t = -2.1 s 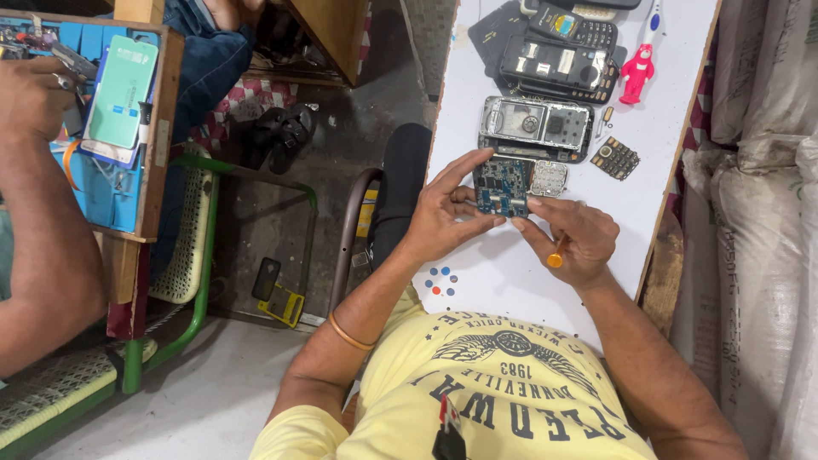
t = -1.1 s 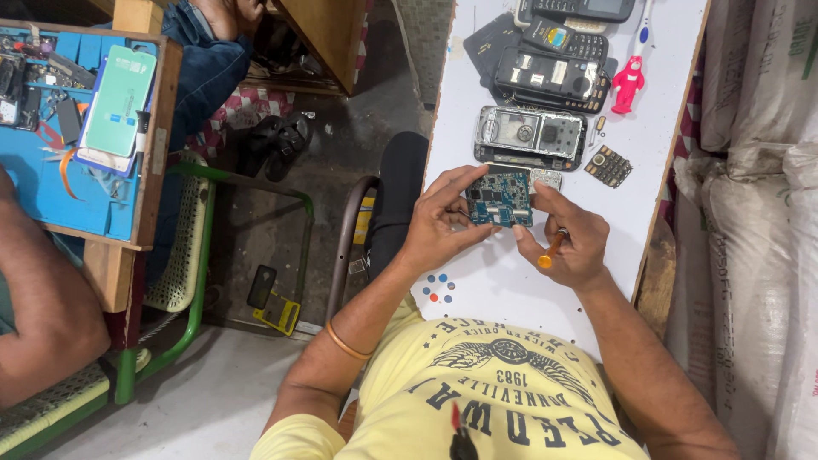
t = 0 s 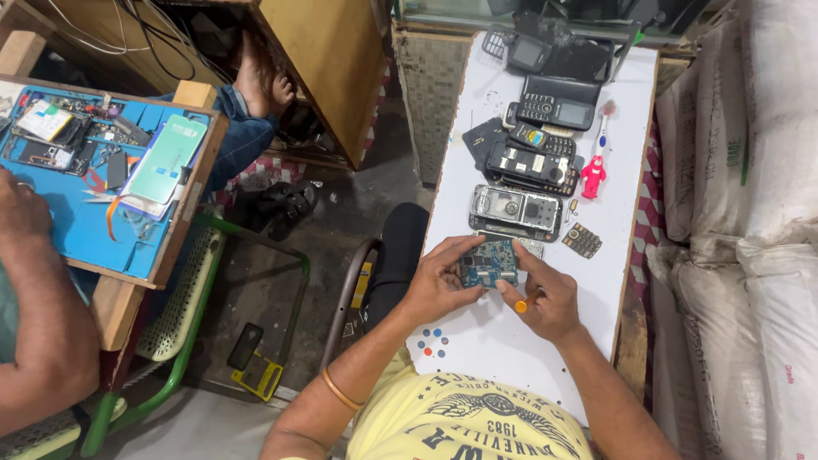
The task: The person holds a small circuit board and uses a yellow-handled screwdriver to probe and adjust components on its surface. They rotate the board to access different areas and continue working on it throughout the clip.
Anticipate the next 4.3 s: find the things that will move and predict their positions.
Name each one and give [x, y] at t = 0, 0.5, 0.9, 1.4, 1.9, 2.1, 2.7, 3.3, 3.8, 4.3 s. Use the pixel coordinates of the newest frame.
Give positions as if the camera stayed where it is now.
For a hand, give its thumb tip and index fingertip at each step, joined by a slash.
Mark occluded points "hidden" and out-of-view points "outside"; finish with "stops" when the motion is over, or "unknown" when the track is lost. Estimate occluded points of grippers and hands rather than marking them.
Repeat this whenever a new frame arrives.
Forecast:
blue-green circuit board: [488, 264] [489, 266] [494, 275] [492, 278] [491, 281] [492, 282] [494, 273] [493, 277] [495, 280] [493, 285]
yellow-handled screwdriver: [527, 302] [527, 298] [533, 295] [536, 292] [532, 277] [531, 279] [543, 270] [544, 270] [553, 264] [553, 262]
left hand: [481, 292]/[484, 239] [479, 292]/[487, 239] [485, 299]/[494, 247] [493, 308]/[494, 246] [492, 306]/[495, 248] [492, 309]/[496, 251] [494, 302]/[496, 243] [492, 306]/[494, 248] [492, 309]/[499, 251] [493, 314]/[501, 257]
right hand: [502, 285]/[518, 242] [496, 294]/[522, 236] [497, 304]/[515, 251] [504, 297]/[502, 255] [509, 300]/[506, 286] [508, 303]/[510, 294] [518, 283]/[515, 283] [518, 283]/[514, 281] [522, 277]/[519, 273] [523, 275]/[521, 272]

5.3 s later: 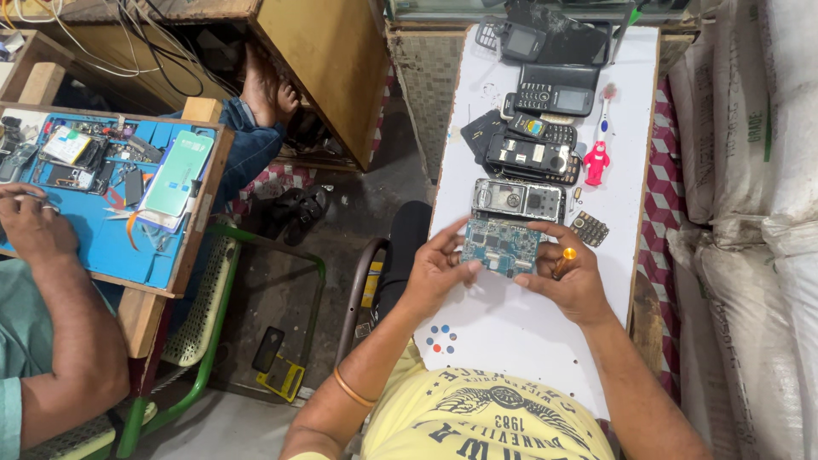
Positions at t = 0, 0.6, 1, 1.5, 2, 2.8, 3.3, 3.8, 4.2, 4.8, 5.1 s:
blue-green circuit board: [501, 247] [499, 238] [499, 237] [507, 230] [504, 232] [502, 232] [503, 232] [500, 232] [499, 248] [500, 252] [494, 266]
left hand: [479, 268]/[467, 218] [464, 249]/[473, 228] [462, 242]/[473, 221] [474, 253]/[475, 223] [472, 254]/[477, 257] [474, 260]/[475, 259] [467, 253]/[472, 260] [467, 247]/[472, 260] [470, 247]/[468, 214] [464, 249]/[484, 236] [470, 255]/[487, 258]
right hand: [519, 281]/[529, 228] [520, 262]/[537, 213] [514, 278]/[534, 216] [518, 267]/[543, 217] [515, 267]/[541, 217] [515, 264]/[540, 213] [514, 263]/[541, 213] [511, 264]/[537, 218] [520, 275]/[528, 219] [527, 266]/[532, 231] [526, 253]/[530, 258]

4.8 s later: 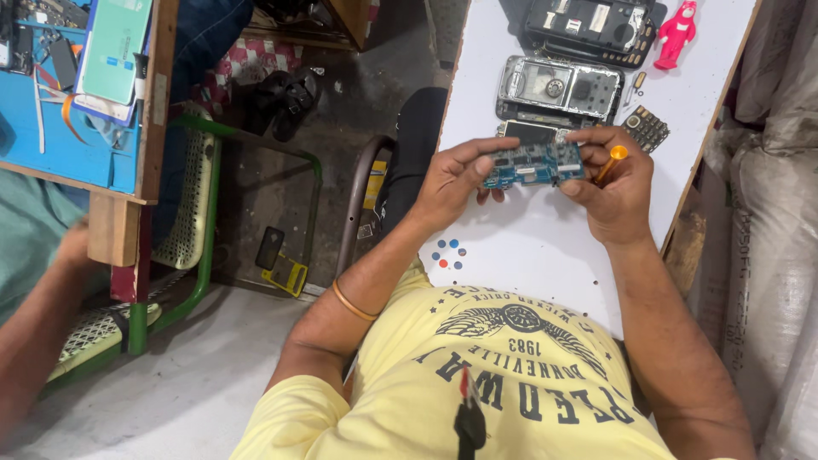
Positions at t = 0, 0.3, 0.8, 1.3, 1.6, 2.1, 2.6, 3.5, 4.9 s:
blue-green circuit board: [533, 165] [522, 181] [527, 165] [520, 168] [517, 166] [525, 162] [518, 141] [518, 153] [518, 153]
yellow-handled screwdriver: [610, 165] [603, 170] [607, 170] [569, 209] [554, 223] [557, 220] [582, 208] [595, 217] [595, 212]
left hand: [490, 161]/[513, 144] [495, 167]/[512, 172] [491, 164]/[498, 153] [492, 167]/[497, 137] [490, 166]/[498, 126] [486, 164]/[494, 123] [478, 152]/[478, 118] [498, 174]/[491, 116] [495, 175]/[488, 119]
right hand: [567, 183]/[577, 138] [564, 167]/[566, 172] [569, 164]/[569, 161] [539, 189]/[541, 174] [545, 194]/[534, 178] [545, 188]/[539, 177] [545, 183]/[568, 141] [547, 186]/[572, 161] [547, 185]/[566, 158]

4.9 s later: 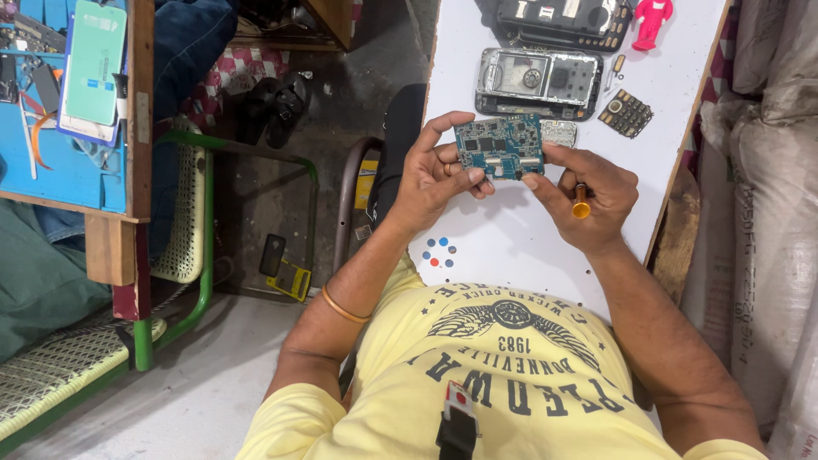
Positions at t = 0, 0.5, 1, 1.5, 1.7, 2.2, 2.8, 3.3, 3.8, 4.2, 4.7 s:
yellow-handled screwdriver: [580, 202] [577, 200] [578, 194] [572, 191] [576, 182] [571, 184] [579, 180] [578, 182] [580, 183] [575, 192] [583, 186]
right hand: [531, 177]/[548, 149] [528, 179]/[561, 125] [527, 176]/[549, 132] [524, 177]/[551, 121] [528, 175]/[554, 116] [522, 185]/[558, 107] [522, 189]/[552, 119] [522, 189]/[552, 120] [524, 188]/[554, 118] [523, 183]/[554, 122] [532, 181]/[564, 110]

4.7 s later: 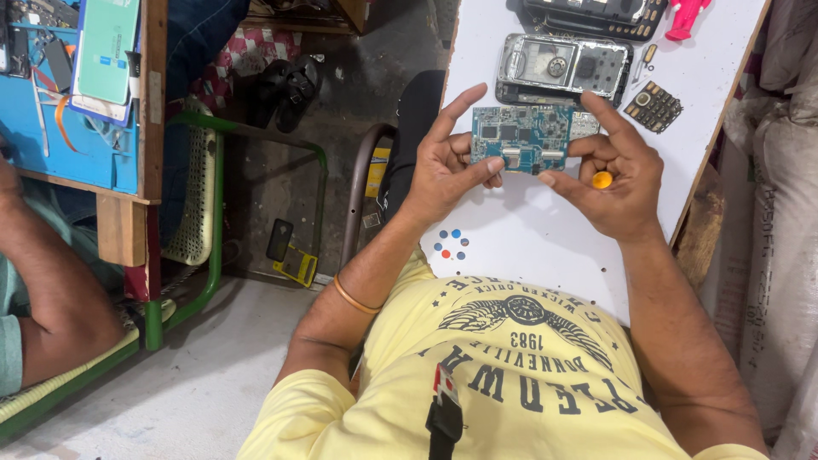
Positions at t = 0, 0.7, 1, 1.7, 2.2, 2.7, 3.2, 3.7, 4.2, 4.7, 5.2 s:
yellow-handled screwdriver: [602, 180] [609, 173] [610, 170] [603, 171] [602, 173] [595, 177] [613, 170] [626, 163] stops
left hand: [498, 164]/[476, 93] [501, 169]/[483, 116] [500, 168]/[482, 120] [500, 166]/[491, 114] [497, 163]/[492, 134] [494, 160]/[476, 98] [499, 161]/[499, 113] [499, 157]/[500, 129] [500, 160]/[501, 133] stops
right hand: [548, 173]/[586, 100] [554, 166]/[580, 108] [556, 165]/[576, 112] [550, 167]/[576, 109] [549, 168]/[576, 110] [545, 174]/[578, 102] [556, 169]/[572, 117] [570, 159]/[584, 114] [572, 160]/[581, 122] stops

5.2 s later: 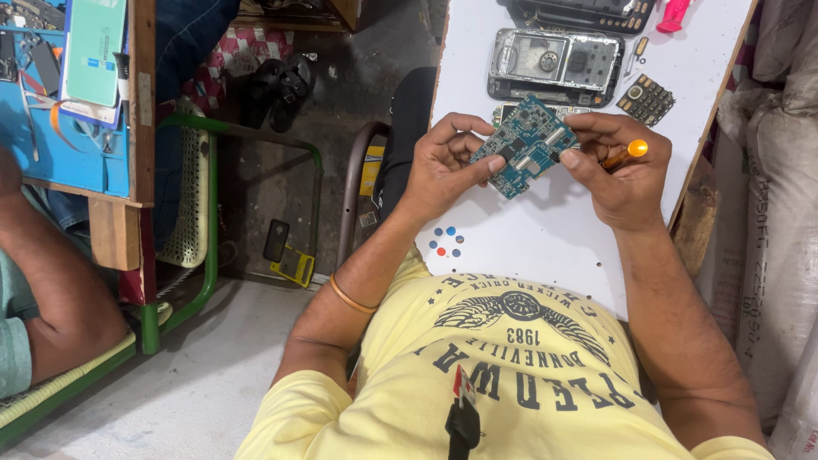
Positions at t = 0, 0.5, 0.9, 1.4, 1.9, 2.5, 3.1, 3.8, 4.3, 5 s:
blue-green circuit board: [523, 146] [524, 152] [522, 157] [523, 162] [519, 164] [509, 154] [505, 153] [507, 138] [503, 131] [501, 133]
yellow-handled screwdriver: [624, 155] [623, 156] [621, 159] [617, 165] [612, 161] [606, 151] [603, 148] [615, 148] [572, 172] [569, 174]
left hand: [498, 161]/[491, 133] [499, 168]/[494, 152] [498, 170]/[496, 157] [504, 174]/[504, 161] [513, 181]/[518, 162] [500, 164]/[498, 106] [489, 149]/[497, 99] [498, 168]/[489, 98] [483, 145]/[468, 85] [484, 147]/[468, 85]
right hand: [567, 154]/[572, 122] [568, 159]/[573, 140] [567, 158]/[571, 144] [558, 171]/[562, 158] [556, 163]/[562, 148] [554, 152]/[559, 132] [553, 148]/[558, 133] [559, 148]/[570, 114] [528, 183]/[545, 121] [532, 172]/[529, 150]

